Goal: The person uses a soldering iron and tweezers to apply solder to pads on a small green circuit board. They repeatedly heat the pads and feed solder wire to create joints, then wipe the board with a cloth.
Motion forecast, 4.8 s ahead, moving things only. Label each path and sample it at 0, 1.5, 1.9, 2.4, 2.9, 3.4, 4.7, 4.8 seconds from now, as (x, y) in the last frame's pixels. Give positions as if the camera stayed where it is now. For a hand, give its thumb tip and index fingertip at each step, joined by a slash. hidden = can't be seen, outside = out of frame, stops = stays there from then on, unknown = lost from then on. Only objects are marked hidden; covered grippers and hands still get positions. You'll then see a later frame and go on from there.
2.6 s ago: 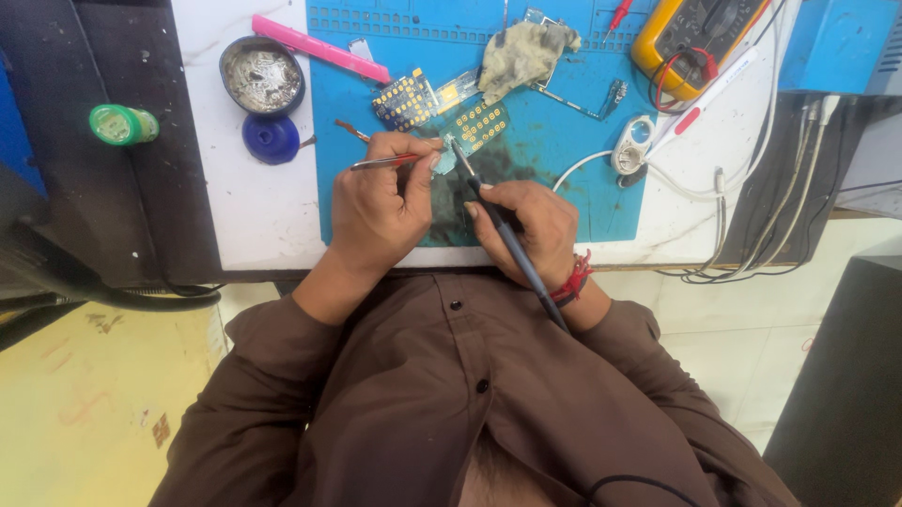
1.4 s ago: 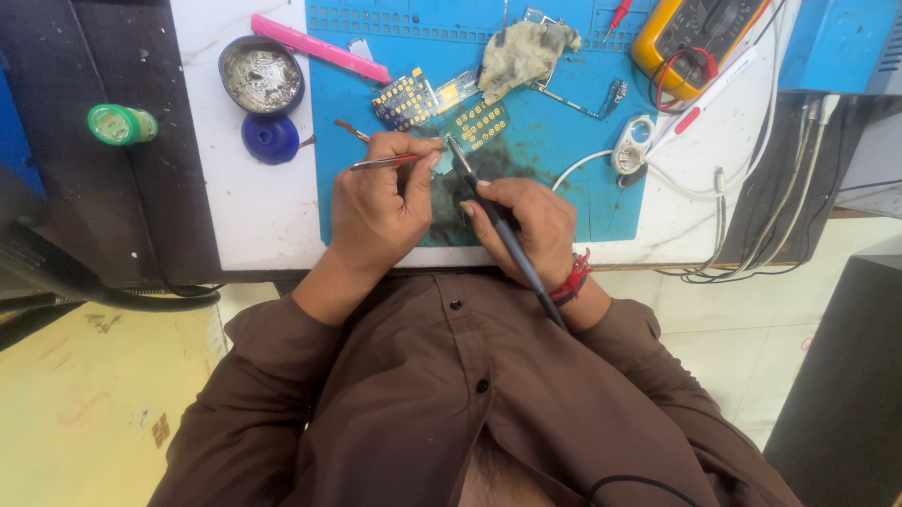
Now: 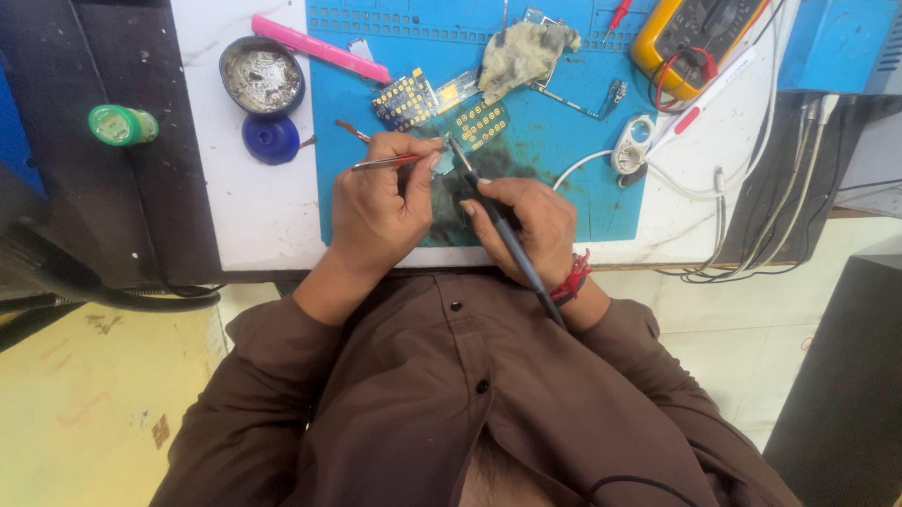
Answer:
soldering iron: (505, 234) (505, 236) (517, 234) (567, 264) (527, 206) (529, 185) (543, 228) (540, 237)
red tweezers: (392, 161) (393, 160) (393, 160) (376, 195) (222, 126) (233, 108) (214, 101) (214, 101)
round blue spool: (269, 137) (269, 137) (269, 137) (269, 137) (269, 137) (269, 137) (422, 142) (421, 142)
left hand: (433, 154)/(421, 148) (433, 153)/(421, 146) (431, 154)/(420, 146) (390, 198)/(381, 189) (239, 142)/(209, 122) (239, 149)/(227, 136) (441, 163)/(405, 125) (440, 162)/(404, 125)
right hand: (467, 207)/(485, 187) (469, 206)/(485, 191) (481, 201)/(498, 184) (530, 224)/(542, 222) (511, 177)/(498, 137) (503, 162)/(492, 109) (508, 188)/(521, 165) (501, 196)/(516, 177)

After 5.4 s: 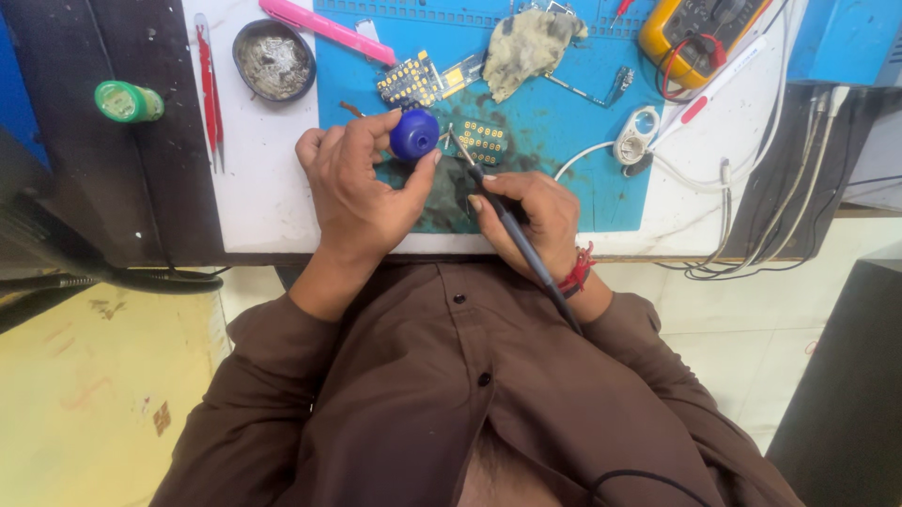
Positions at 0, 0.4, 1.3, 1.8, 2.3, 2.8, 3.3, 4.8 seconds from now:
left hand: (431, 156)/(397, 118) (432, 154)/(398, 117) (436, 160)/(404, 115) (442, 168)/(428, 144) (440, 170)/(435, 156) (437, 163)/(420, 126) stops

